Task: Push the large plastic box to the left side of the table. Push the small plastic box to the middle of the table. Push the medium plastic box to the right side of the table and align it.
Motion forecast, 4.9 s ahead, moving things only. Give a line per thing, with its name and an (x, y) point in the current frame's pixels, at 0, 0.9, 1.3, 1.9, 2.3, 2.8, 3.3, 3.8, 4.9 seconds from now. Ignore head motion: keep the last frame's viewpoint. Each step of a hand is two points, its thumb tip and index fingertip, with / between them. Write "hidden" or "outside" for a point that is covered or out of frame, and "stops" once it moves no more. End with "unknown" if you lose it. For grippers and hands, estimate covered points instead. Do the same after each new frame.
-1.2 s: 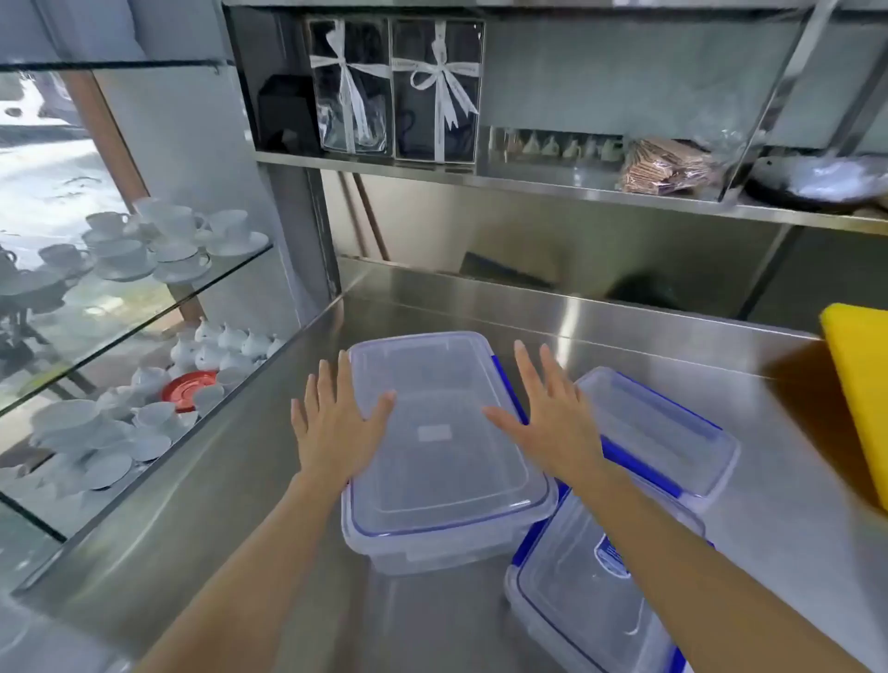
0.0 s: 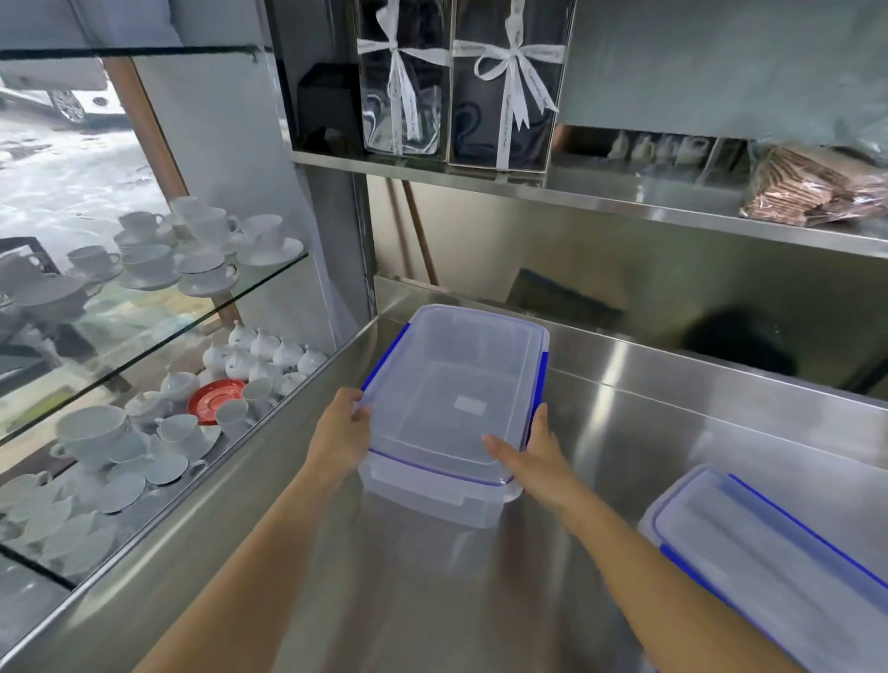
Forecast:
large clear plastic box with blue clips: (452, 405) (435, 382) stops
small clear plastic box with blue clips: (784, 576) (784, 576) (759, 580) (703, 526) (673, 467) (664, 427) (671, 432) stops
medium clear plastic box with blue label: outside outside outside outside outside outside outside outside (822, 649)
left hand: (363, 402)/(364, 398) (603, 438)/(543, 392) (775, 621)/(720, 605) (727, 635)/(643, 485) (658, 523)/(637, 457) (638, 465)/(615, 414) (704, 611)/(646, 528) outside/(638, 602) outside/(794, 637)
right hand: (472, 431)/(524, 393) (623, 426)/(636, 410) (803, 556)/(815, 537) (772, 633)/(760, 500) (710, 545)/(716, 465) (702, 482)/(709, 450) (716, 590)/(700, 529) outside/(713, 614) outside

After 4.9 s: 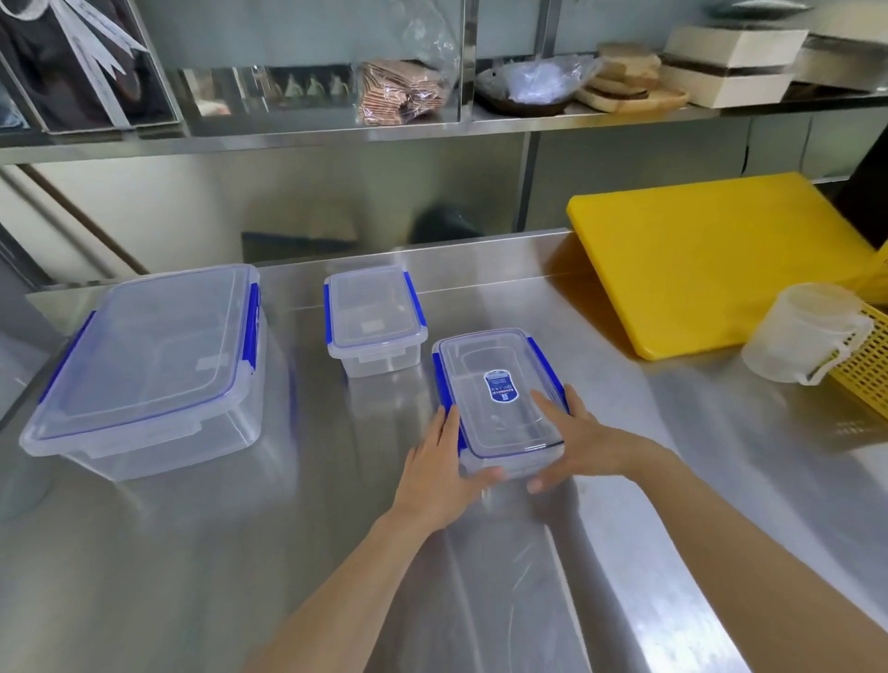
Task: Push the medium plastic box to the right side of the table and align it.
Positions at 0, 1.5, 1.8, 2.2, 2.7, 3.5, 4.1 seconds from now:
large clear plastic box with blue clips: (153, 368) (153, 368) (153, 368) (153, 368) (153, 368) (153, 368) (168, 378)
small clear plastic box with blue clips: (373, 318) (373, 318) (373, 318) (373, 318) (383, 306) (394, 301) (379, 305)
medium clear plastic box with blue label: (499, 398) (467, 305) (505, 300) (516, 291) (548, 297) stops
left hand: (505, 462)/(460, 396) (475, 311)/(448, 295) (506, 305)/(488, 293) (512, 300)/(498, 282) (357, 321)/(318, 321) (378, 308)/(352, 309) (102, 379)/(39, 394)
right hand: (515, 485)/(519, 391) (474, 298)/(487, 282) (523, 301)/(527, 283) (541, 286)/(555, 275) (424, 328)/(435, 289) (409, 339)/(425, 295) (229, 352)/(253, 351)

